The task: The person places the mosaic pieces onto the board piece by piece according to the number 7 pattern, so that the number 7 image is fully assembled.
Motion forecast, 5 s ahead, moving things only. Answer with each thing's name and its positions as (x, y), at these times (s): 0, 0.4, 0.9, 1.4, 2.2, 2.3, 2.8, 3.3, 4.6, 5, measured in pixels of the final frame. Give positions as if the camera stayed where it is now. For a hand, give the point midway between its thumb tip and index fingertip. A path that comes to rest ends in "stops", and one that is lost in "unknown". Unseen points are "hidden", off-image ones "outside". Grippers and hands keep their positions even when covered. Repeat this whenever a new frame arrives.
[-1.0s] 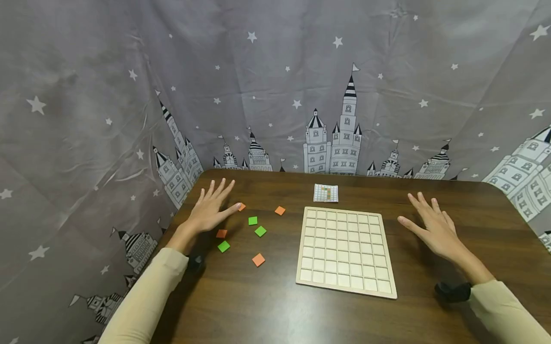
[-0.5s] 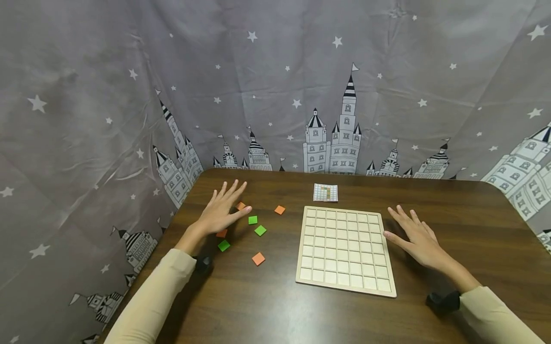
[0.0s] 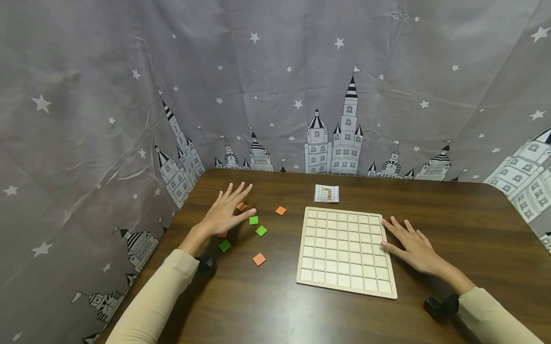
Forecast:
orange square tile: (281, 210) (281, 210) (281, 210) (281, 210) (281, 211) (281, 210) (284, 208) (298, 207) (330, 219) (333, 220)
left hand: (244, 197) (250, 199) (264, 201) (268, 207) (270, 210) (269, 210) (273, 209) (287, 208) (320, 219) (322, 220)

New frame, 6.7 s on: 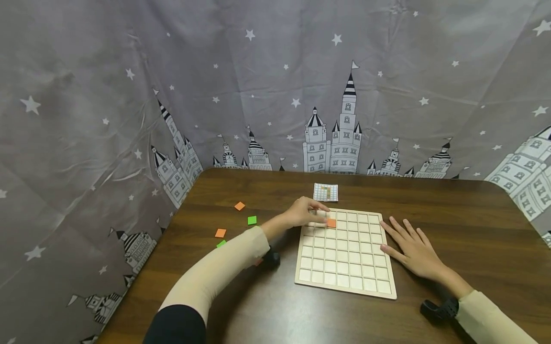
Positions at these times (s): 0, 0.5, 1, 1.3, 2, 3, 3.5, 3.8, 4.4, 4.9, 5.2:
green square tile: (252, 220) (252, 220) (252, 220) (252, 220) (252, 220) (253, 220) (262, 213) (277, 208) (310, 206) (325, 210) (333, 213)
left hand: (318, 216) (299, 201) (266, 201) (253, 206) (244, 217) (243, 220) (251, 213) (265, 209) (298, 206) (315, 210) (322, 214)

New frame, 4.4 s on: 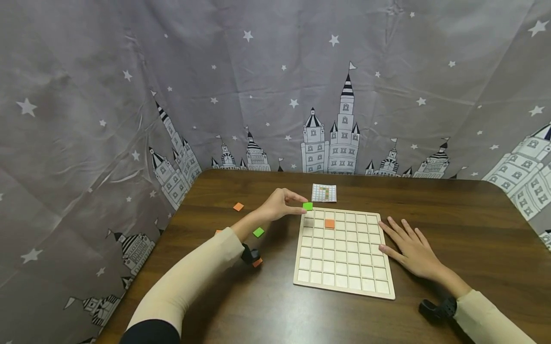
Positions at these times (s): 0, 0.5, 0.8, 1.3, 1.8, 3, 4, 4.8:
green square tile: (308, 206) (324, 210) (332, 213) (338, 218) (338, 221) stops
left hand: (296, 207) (313, 211) (321, 214) (326, 219) (328, 221) (330, 224) (329, 213) (290, 193)

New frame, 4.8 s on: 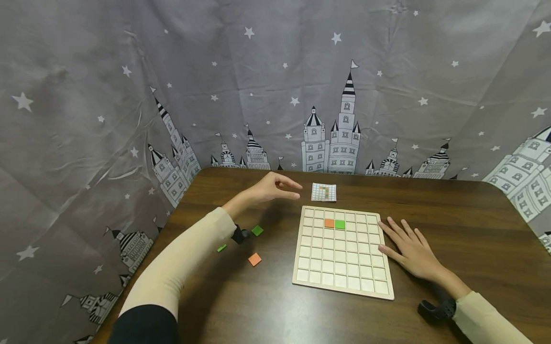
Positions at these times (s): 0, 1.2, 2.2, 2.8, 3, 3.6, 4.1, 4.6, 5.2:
orange square tile: (238, 205) (238, 205) (238, 205) (239, 204) (238, 203) (249, 197) (272, 196) (298, 198) (326, 202)
left hand: (290, 192) (229, 197) (229, 205) (227, 204) (226, 203) (238, 198) (260, 197) (286, 200) (313, 203)

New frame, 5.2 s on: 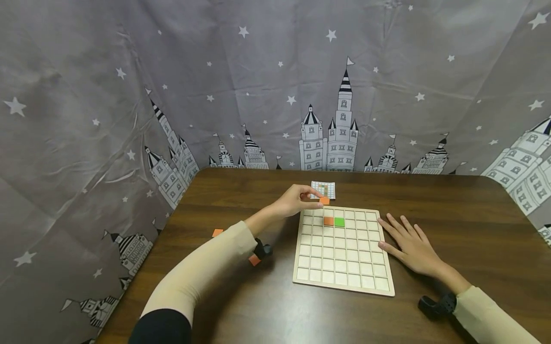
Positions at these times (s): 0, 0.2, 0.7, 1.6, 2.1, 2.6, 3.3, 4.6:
orange square tile: (325, 201) (332, 203) (348, 211) (351, 220) stops
left hand: (312, 201) (319, 204) (336, 212) (340, 220) (339, 222) (339, 223) (337, 218) (268, 218)

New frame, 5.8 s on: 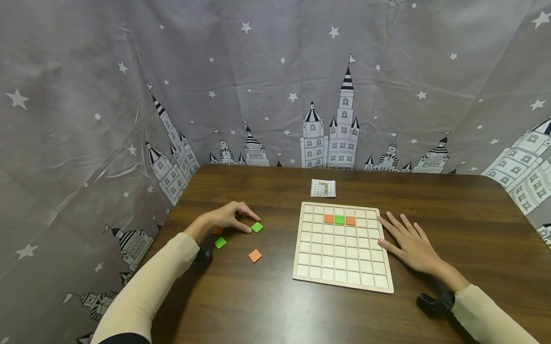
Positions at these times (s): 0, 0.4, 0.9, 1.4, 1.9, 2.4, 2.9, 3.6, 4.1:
green square tile: (257, 226) (257, 227) (257, 226) (259, 220) (270, 210) (282, 208) (300, 211) (325, 213) (339, 213)
left hand: (245, 225) (246, 225) (246, 224) (247, 219) (256, 212) (269, 210) (287, 211) (312, 214) (325, 214)

